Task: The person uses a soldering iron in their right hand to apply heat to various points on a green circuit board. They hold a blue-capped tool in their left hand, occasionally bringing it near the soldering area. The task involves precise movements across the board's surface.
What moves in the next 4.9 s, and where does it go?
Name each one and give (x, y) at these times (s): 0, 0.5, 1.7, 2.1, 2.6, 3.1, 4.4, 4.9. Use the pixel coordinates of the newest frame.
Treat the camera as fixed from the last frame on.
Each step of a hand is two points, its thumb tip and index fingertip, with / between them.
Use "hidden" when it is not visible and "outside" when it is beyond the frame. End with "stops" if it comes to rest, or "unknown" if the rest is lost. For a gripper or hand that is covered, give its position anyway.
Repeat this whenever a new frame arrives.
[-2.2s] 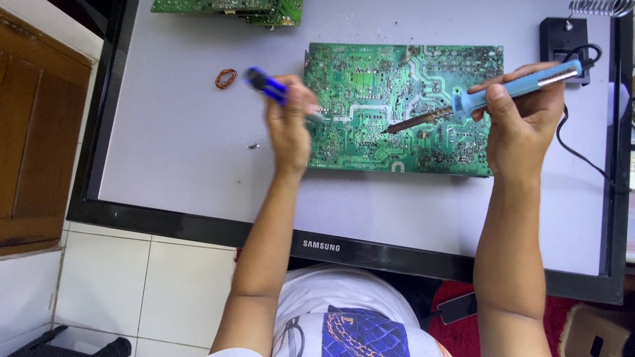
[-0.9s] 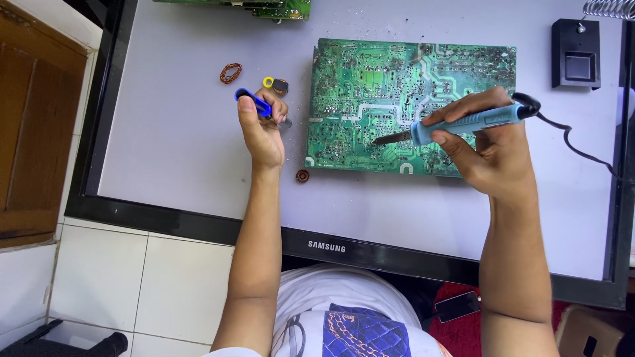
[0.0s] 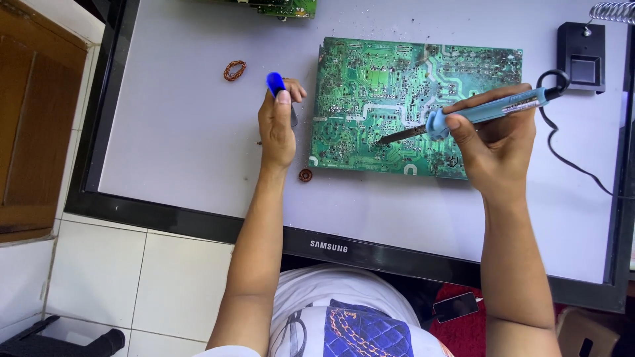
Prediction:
light blue soldering iron: (461, 118) (485, 123) (535, 122) (524, 124) (475, 112) (463, 112) (487, 109) (497, 108)
blue-capped desoldering pump: (282, 98) (291, 99) (368, 104) (296, 94) (272, 110) (283, 103) (302, 101) (357, 111)
left hand: (281, 94)/(296, 103) (283, 87)/(306, 91) (394, 111)/(393, 102) (321, 88)/(312, 80) (252, 104)/(281, 115) (284, 96)/(300, 115) (308, 98)/(321, 101) (365, 104)/(377, 108)
right hand: (449, 117)/(480, 99) (485, 117)/(504, 105) (548, 110)/(571, 105) (538, 113)/(560, 107) (481, 102)/(509, 95) (472, 108)/(497, 92) (499, 105)/(524, 92) (510, 105)/(536, 91)

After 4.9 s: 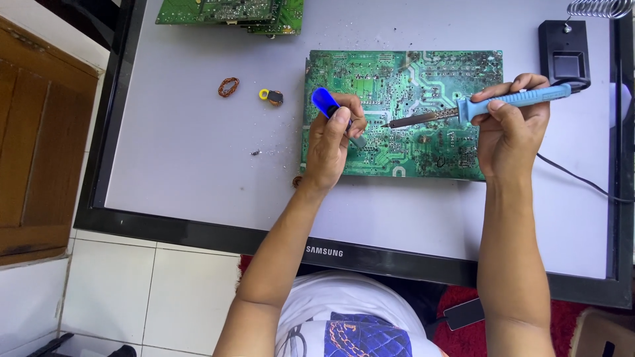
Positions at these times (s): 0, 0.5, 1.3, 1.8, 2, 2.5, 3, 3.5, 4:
light blue soldering iron: (480, 107) (485, 108) (478, 110) (449, 116) (447, 111) (444, 97) (452, 106) (454, 108) (446, 109)
blue-capped desoldering pump: (339, 118) (357, 117) (254, 120) (265, 118) (280, 116) (260, 119) (244, 130) (244, 130) (227, 122)
left hand: (346, 111)/(358, 114) (385, 136)/(377, 117) (257, 120)/(271, 123) (257, 108)/(279, 126) (285, 112)/(300, 122) (260, 113)/(275, 121) (223, 112)/(230, 121) (228, 115)/(231, 119) (196, 109)/(221, 116)
right hand: (492, 103)/(515, 89) (500, 103)/(525, 88) (491, 104)/(516, 90) (462, 107)/(480, 95) (458, 97)/(477, 87) (452, 79)/(471, 68) (468, 90)/(484, 80) (468, 91)/(485, 81) (458, 92)/(478, 83)

